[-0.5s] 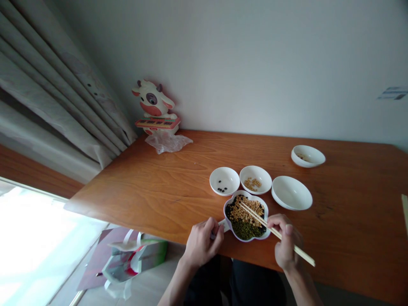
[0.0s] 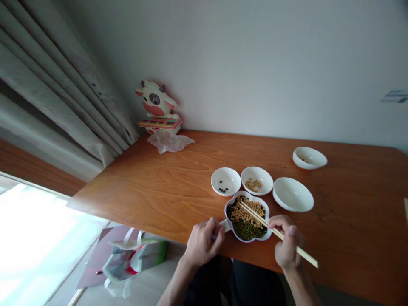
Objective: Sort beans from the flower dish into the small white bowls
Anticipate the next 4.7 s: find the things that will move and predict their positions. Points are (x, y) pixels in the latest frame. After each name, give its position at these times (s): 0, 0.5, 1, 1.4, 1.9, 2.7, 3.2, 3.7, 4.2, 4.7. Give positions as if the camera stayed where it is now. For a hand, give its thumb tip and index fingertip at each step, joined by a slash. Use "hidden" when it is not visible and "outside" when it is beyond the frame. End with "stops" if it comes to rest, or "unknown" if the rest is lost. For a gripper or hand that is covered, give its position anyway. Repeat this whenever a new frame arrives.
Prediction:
pair of wooden chopsticks: (279, 234) (281, 218) (306, 250) (303, 246) (299, 239) (304, 238) (300, 231) (292, 234) (280, 239) (276, 239)
right hand: (293, 230)/(270, 231) (311, 222)/(272, 214) (347, 264)/(303, 247) (331, 249)/(293, 240) (322, 233)/(296, 238) (329, 231)/(306, 237) (327, 226)/(304, 233) (321, 231)/(288, 235) (304, 235)/(271, 237) (299, 236)/(267, 236)

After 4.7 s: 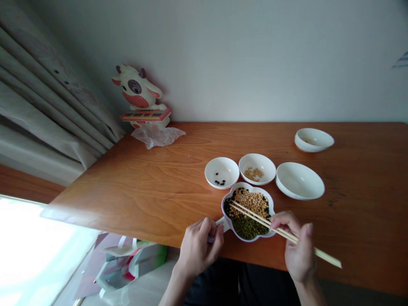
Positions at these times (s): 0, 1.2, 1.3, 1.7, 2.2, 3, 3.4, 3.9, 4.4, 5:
pair of wooden chopsticks: (285, 234) (283, 233) (283, 233) (285, 234) (282, 234) (281, 233) (283, 235) (280, 230) (279, 231) (306, 246)
right hand: (313, 229)/(273, 231) (305, 227)/(272, 232) (300, 226)/(271, 232) (303, 227)/(273, 233) (301, 227)/(270, 232) (306, 228)/(270, 233) (311, 233)/(273, 235) (303, 223)/(273, 232) (310, 228)/(273, 233) (350, 252)/(297, 246)

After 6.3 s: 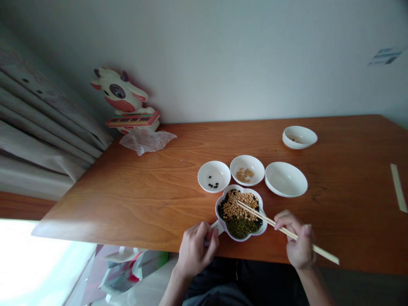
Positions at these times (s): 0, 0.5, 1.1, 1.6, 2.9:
pair of wooden chopsticks: (287, 232) (283, 228) (262, 193) (243, 179) (253, 189)
right hand: (309, 229)/(277, 232) (302, 224)/(275, 229) (247, 186)/(256, 201) (230, 188)/(244, 188) (237, 186)/(259, 192)

